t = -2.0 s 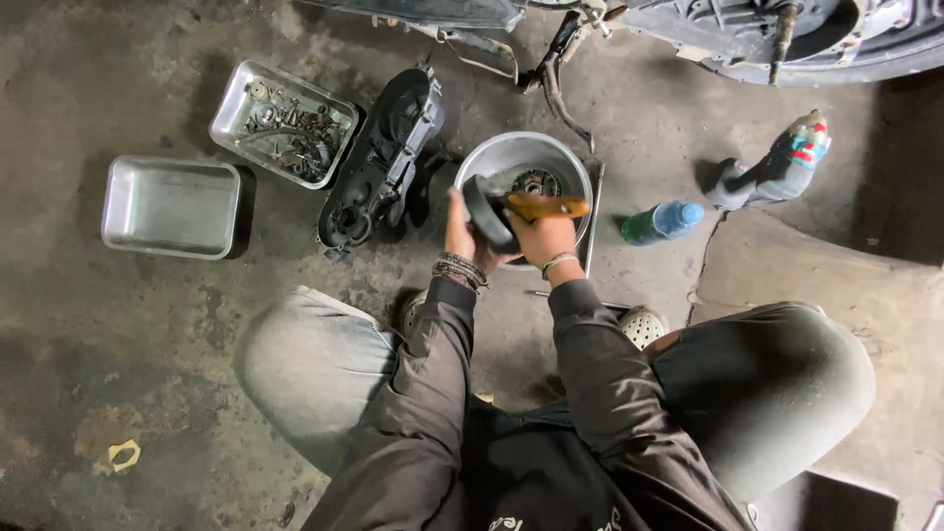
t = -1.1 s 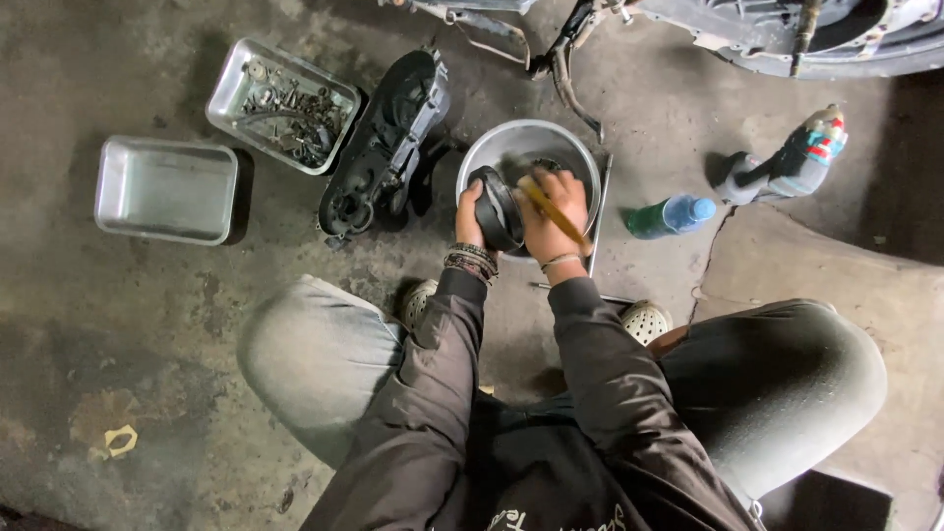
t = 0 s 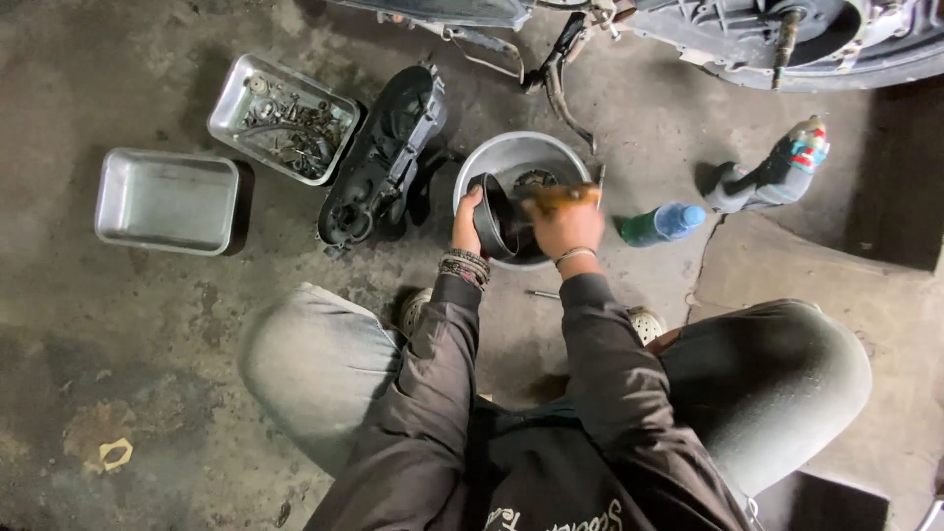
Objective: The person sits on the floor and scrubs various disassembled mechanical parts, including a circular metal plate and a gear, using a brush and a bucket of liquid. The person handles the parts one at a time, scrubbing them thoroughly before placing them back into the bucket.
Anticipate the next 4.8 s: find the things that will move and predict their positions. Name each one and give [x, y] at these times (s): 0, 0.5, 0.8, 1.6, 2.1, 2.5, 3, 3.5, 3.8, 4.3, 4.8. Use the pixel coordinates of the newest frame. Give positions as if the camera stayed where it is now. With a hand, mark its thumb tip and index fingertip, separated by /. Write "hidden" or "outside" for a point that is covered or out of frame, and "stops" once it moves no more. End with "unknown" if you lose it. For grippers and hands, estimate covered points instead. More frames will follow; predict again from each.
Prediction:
dark round metal clutch bell with holes: [496, 217] [491, 214] [497, 218] [503, 229] [491, 233] [494, 242] [500, 229] [496, 223] stops
paintbrush with yellow-orange handle: [550, 202] [582, 191] [533, 197] [548, 205] [524, 204] [532, 211] [543, 207] [532, 206] [534, 204] [548, 201] [541, 200]
left hand: [480, 183]/[492, 189] [443, 176]/[498, 183] [459, 178]/[503, 189] [468, 182]/[491, 186] [458, 181]/[498, 194] [467, 186]/[489, 193] [466, 178]/[507, 191] [466, 169]/[506, 190] [477, 180]/[508, 196] [475, 181]/[497, 187] [449, 190]/[499, 195]
right hand: [523, 208]/[550, 197] [537, 190]/[547, 192] [517, 212]/[529, 196] [505, 198]/[520, 184] [503, 218]/[525, 199] [491, 218]/[511, 199] [507, 204]/[515, 188] [519, 222]/[526, 199] [518, 220]/[533, 198] [511, 211]/[533, 194] [515, 210]/[523, 189]

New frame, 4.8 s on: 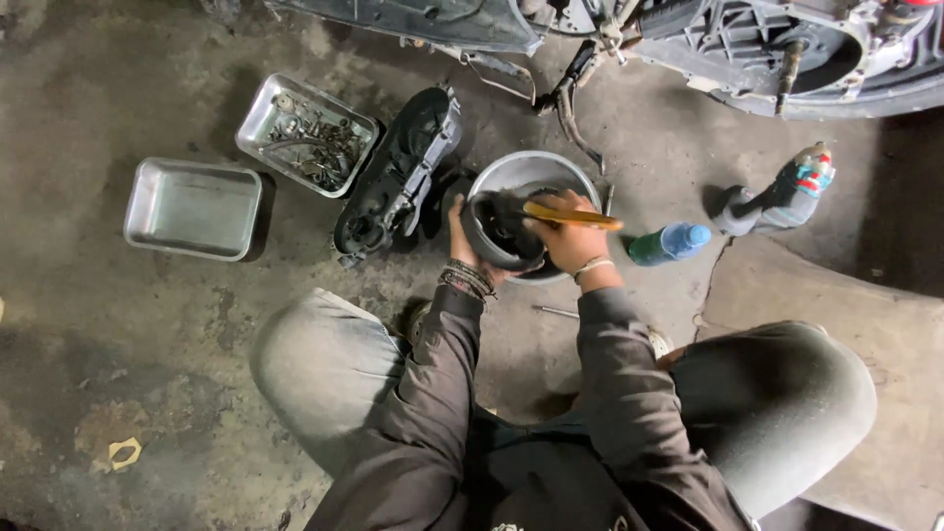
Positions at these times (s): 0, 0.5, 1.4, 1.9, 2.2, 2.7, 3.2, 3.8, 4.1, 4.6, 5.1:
dark round metal clutch bell with holes: [504, 232] [509, 234] [505, 232] [501, 226] [504, 232] [506, 231] [496, 226] [501, 220] [495, 223] [512, 245] [523, 246]
paintbrush with yellow-orange handle: [549, 214] [559, 212] [554, 224] [559, 208] [560, 209] [556, 220] [569, 215] [573, 199] [551, 195] [546, 215] [562, 217]
left hand: [460, 201]/[508, 208] [466, 187]/[521, 197] [497, 186]/[512, 192] [466, 187]/[505, 193] [468, 187]/[508, 192] [468, 183]/[503, 187] [478, 196]/[474, 182] [478, 209]/[475, 192] [490, 210]/[479, 183] [510, 217]/[505, 204] [507, 209]/[514, 208]
right hand: [523, 222]/[532, 203] [517, 208]/[532, 197] [526, 229]/[538, 210] [526, 217]/[537, 200] [529, 216]/[549, 202] [516, 216]/[526, 203] [540, 226]/[565, 220] [529, 217]/[556, 217] [518, 229]/[536, 227] [526, 238]/[539, 233] [531, 216]/[549, 212]

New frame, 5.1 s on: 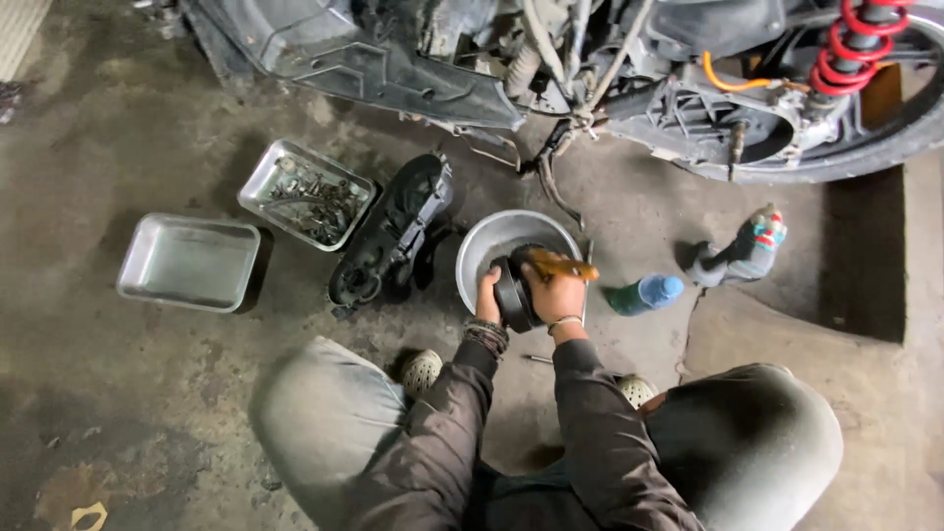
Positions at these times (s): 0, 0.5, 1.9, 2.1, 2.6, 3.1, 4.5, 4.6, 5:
dark round metal clutch bell with holes: [515, 294] [494, 272] [507, 279] [511, 278] [505, 270] [504, 276] [506, 279] [501, 276] [498, 273]
left hand: [500, 259]/[505, 258] [456, 222]/[490, 240] [488, 232]/[510, 242] [496, 233]/[516, 243] [477, 226]/[489, 234] [485, 228]/[509, 234] [477, 234]/[514, 239] [474, 236]/[509, 242] [471, 232]/[502, 243]
right hand: [522, 265]/[538, 261] [521, 259]/[535, 249] [523, 266]/[550, 259] [523, 265]/[540, 248] [516, 266]/[530, 246] [508, 262]/[514, 245] [508, 264]/[517, 246] stops

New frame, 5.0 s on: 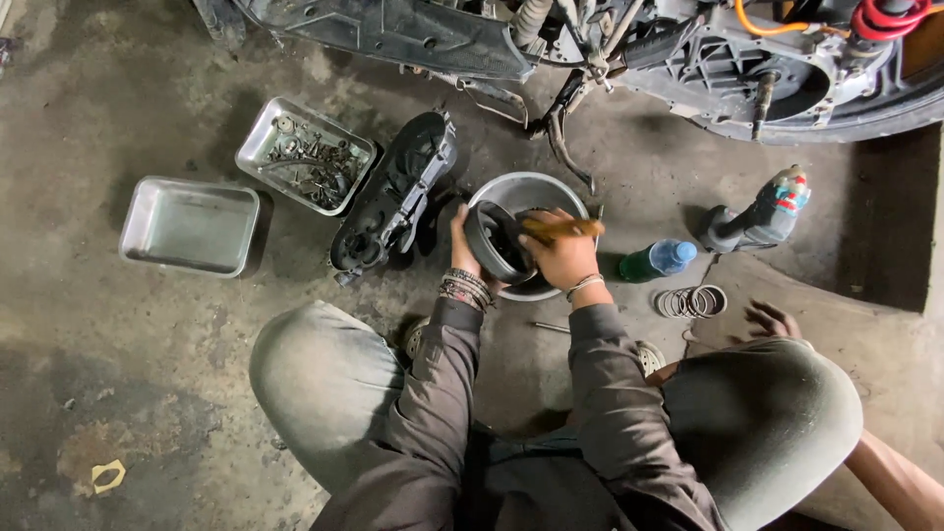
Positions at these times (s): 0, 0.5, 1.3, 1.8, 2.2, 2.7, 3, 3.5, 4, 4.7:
paintbrush with yellow-orange handle: [550, 230] [545, 234] [568, 213] [618, 220] [580, 224] [540, 226] [530, 237] [587, 241] [564, 216] [567, 226]
left hand: [471, 199]/[505, 211] [488, 220]/[506, 230] [478, 211]/[494, 214] [468, 215]/[486, 214] [435, 213]/[474, 211] [456, 207]/[490, 202] [464, 206]/[499, 208] [463, 208]/[497, 209] [481, 202]/[498, 212] [488, 223]/[489, 204]
right hand: [521, 240]/[526, 218] [509, 235]/[517, 219] [529, 241]/[548, 234] [561, 204]/[577, 190] [523, 224]/[538, 206] [501, 232]/[517, 212] [501, 234]/[513, 217] [550, 218]/[568, 212] [523, 235]/[548, 230] [516, 236]/[536, 226]

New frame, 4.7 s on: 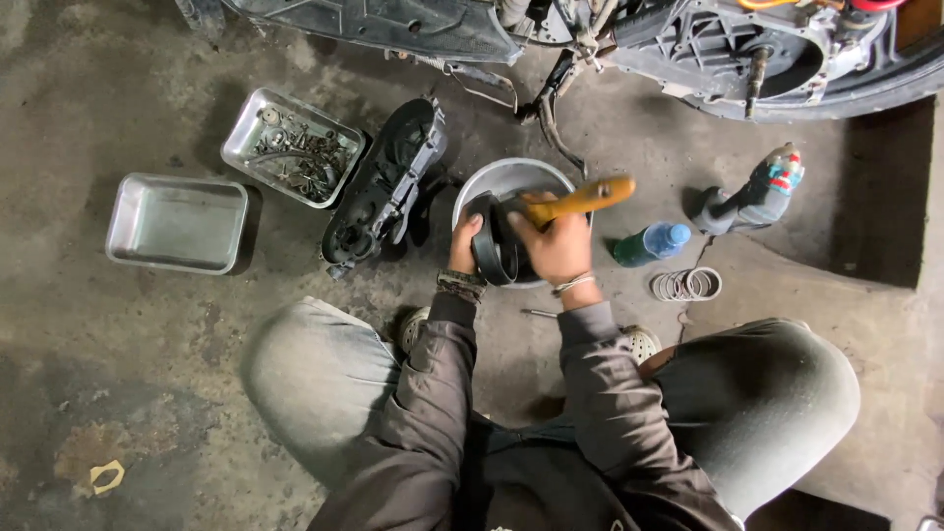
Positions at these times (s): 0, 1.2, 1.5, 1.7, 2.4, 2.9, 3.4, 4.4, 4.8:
dark round metal clutch bell with holes: [494, 240] [488, 237] [481, 224] [472, 212] [481, 217] [496, 236] [494, 238] [487, 232] [501, 236]
paintbrush with yellow-orange handle: [561, 208] [537, 205] [639, 205] [639, 200] [581, 206] [554, 217] [536, 208] [542, 205] [536, 216]
left hand: [480, 209]/[481, 189] [474, 216]/[468, 192] [468, 209]/[463, 163] [476, 230]/[461, 152] [436, 167]/[474, 168] [451, 180]/[500, 190] [461, 192]/[502, 199] [439, 184]/[492, 195] [460, 186]/[505, 196]
right hand: [509, 220]/[529, 210] [514, 221]/[530, 212] [591, 177]/[618, 171] [602, 177]/[614, 182] [524, 196]/[542, 180] [507, 212]/[524, 192] [503, 225]/[522, 213] [510, 223]/[526, 209] [502, 224]/[512, 203]

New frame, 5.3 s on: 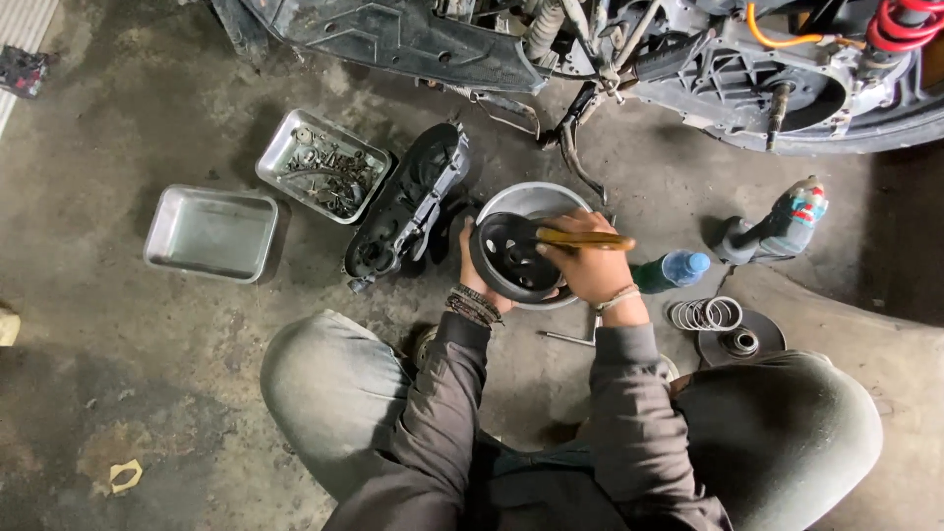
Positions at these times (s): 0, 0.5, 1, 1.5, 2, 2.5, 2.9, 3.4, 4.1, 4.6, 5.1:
dark round metal clutch bell with holes: [515, 257] [511, 263] [511, 262] [519, 260] [509, 251] [511, 262] [509, 262] [446, 286] [454, 290] [437, 287] [435, 295]
paintbrush with yellow-orange handle: [569, 239] [557, 254] [554, 237] [607, 221] [616, 219] [565, 224] [565, 245] [588, 245] [617, 256] [608, 257] [615, 264]
left hand: [471, 217]/[531, 228] [469, 217]/[525, 229] [472, 224]/[524, 232] [489, 221]/[527, 225] [483, 227]/[494, 229] [502, 232]/[501, 226] [497, 226]/[506, 228] [484, 284]/[427, 256] [482, 303]/[443, 269] [463, 299]/[434, 265] [527, 280]/[518, 252]
right hand: [536, 255]/[541, 232] [521, 254]/[525, 231] [523, 240]/[534, 229] [548, 226]/[566, 205] [558, 237]/[572, 216] [527, 254]/[538, 248] [531, 245]/[547, 224] [556, 232]/[576, 225] [582, 239]/[600, 234] [574, 240]/[591, 235] [584, 242]/[600, 238]

